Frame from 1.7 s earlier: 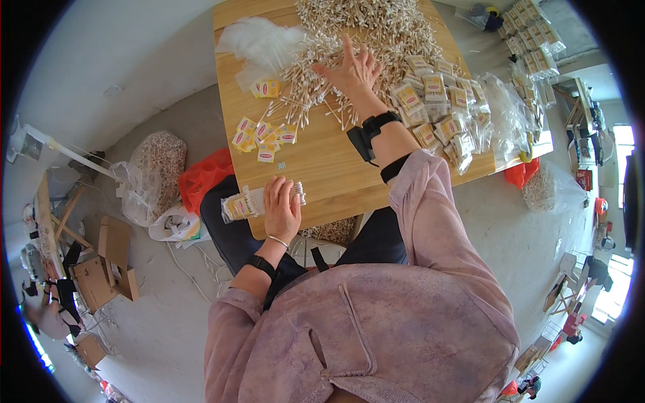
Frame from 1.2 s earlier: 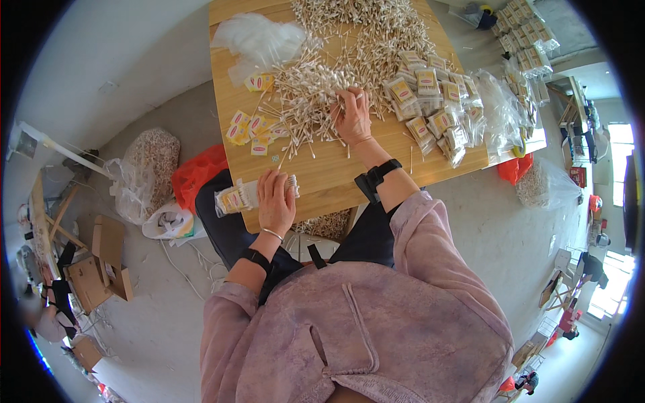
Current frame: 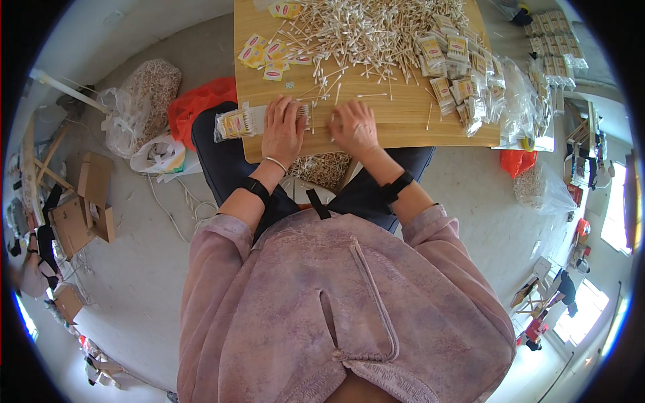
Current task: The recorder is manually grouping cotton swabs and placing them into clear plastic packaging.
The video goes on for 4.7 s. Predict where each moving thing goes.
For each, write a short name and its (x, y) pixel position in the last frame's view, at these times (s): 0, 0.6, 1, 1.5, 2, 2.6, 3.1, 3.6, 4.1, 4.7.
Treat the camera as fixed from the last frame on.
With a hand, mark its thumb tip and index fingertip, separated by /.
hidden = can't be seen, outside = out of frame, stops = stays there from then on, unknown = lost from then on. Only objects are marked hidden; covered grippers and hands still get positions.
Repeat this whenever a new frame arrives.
left hand: (302, 118)/(297, 104) (304, 118)/(299, 103) (303, 119)/(297, 105) (305, 119)/(299, 104) (305, 119)/(299, 103) (305, 119)/(297, 100) (279, 112)/(272, 93) (272, 111)/(266, 93) (266, 114)/(261, 93) (273, 112)/(270, 93)
right hand: (329, 123)/(337, 114) (327, 106)/(331, 92) (319, 117)/(325, 105) (335, 96)/(338, 92) (313, 101)/(311, 98) (308, 84)/(307, 80) (327, 141)/(326, 138) (313, 106)/(317, 83) (298, 112)/(293, 92) (298, 106)/(294, 88)

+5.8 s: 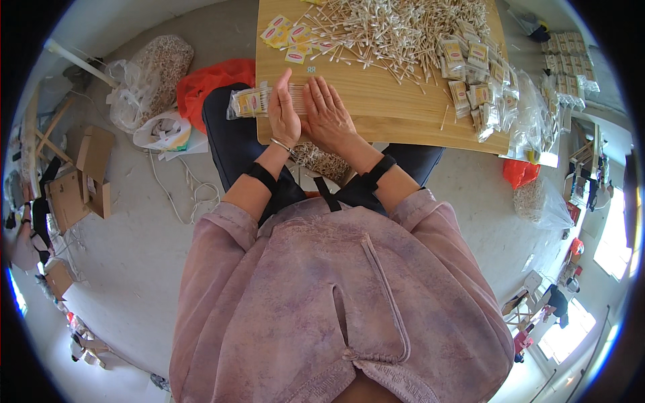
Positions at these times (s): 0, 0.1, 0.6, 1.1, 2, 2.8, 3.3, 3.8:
left hand: (278, 88)/(286, 72) (280, 87)/(287, 71) (279, 89)/(287, 73) (283, 97)/(281, 80) (283, 95)/(280, 80) (274, 93)/(276, 79) (302, 99)/(295, 77) (296, 98)/(295, 79)

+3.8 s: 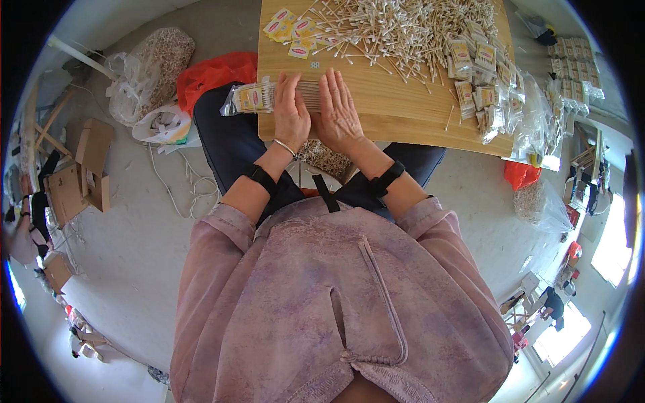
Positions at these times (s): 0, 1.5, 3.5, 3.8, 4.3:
left hand: (298, 95)/(298, 75) (289, 84)/(296, 73) (306, 119)/(307, 102) (308, 116)/(307, 96) (309, 110)/(309, 90)

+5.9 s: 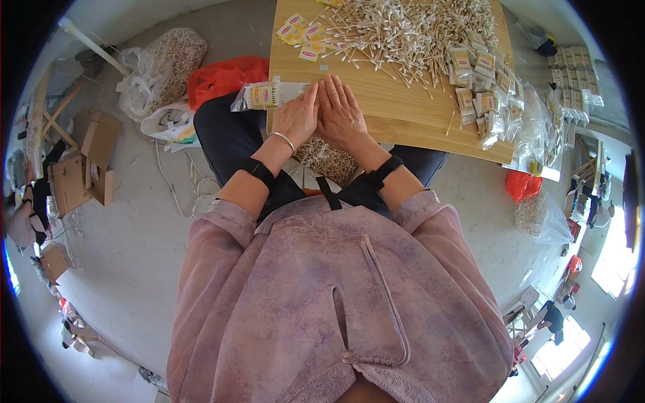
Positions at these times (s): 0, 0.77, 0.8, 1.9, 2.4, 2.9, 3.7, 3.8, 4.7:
left hand: (318, 104)/(315, 83) (307, 110)/(307, 89) (305, 109)/(307, 87) (309, 119)/(311, 103) (310, 118)/(311, 101) (310, 116)/(312, 98) (308, 112)/(310, 90) (309, 110)/(311, 88) (325, 64)/(322, 56)

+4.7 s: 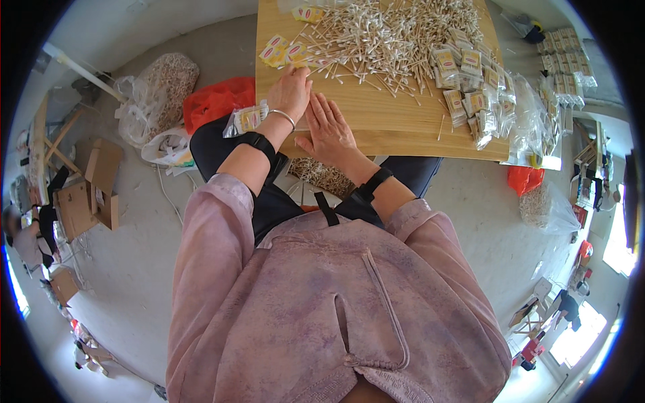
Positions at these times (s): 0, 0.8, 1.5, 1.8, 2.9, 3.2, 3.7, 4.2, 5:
bundle of cotton swabs: (305, 118) (301, 116) (299, 116) (297, 115) (297, 115) (298, 115) (287, 117) (284, 117) (280, 116)
left hand: (310, 80)/(307, 73) (290, 102)/(291, 101) (287, 110)/(290, 91) (284, 109)/(289, 92) (285, 112)/(292, 95) (247, 109)/(238, 95) (245, 108)/(249, 105) stops
right hand: (298, 137)/(309, 100) (297, 137)/(310, 101) (297, 137)/(308, 103) (296, 136)/(308, 103) (299, 136)/(305, 105) (291, 139)/(304, 103) (275, 140)/(288, 103) unknown

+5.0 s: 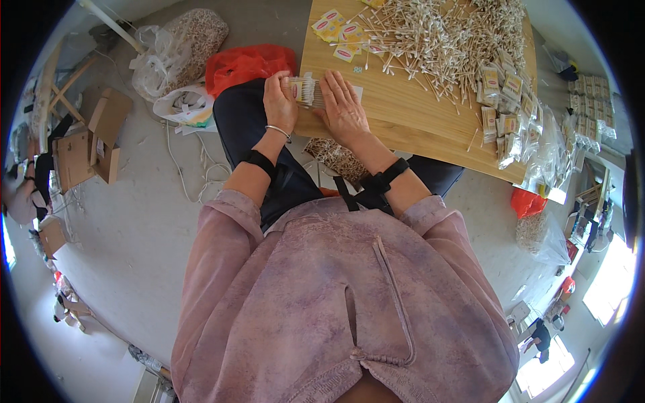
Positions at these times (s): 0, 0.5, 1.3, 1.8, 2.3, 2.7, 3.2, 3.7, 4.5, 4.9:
bundle of cotton swabs: (319, 93) (317, 92) (314, 91) (318, 91) (309, 90) (306, 89) (303, 86) (305, 90) (305, 90) (293, 91)
right hand: (315, 110)/(324, 78) (316, 106)/(321, 81) (315, 106)/(321, 80) (324, 98)/(338, 72) (313, 91)/(321, 67) (309, 88)/(319, 64) (301, 86)/(313, 60) (312, 100)/(309, 74) (315, 76)/(324, 58) (299, 81)/(310, 58)

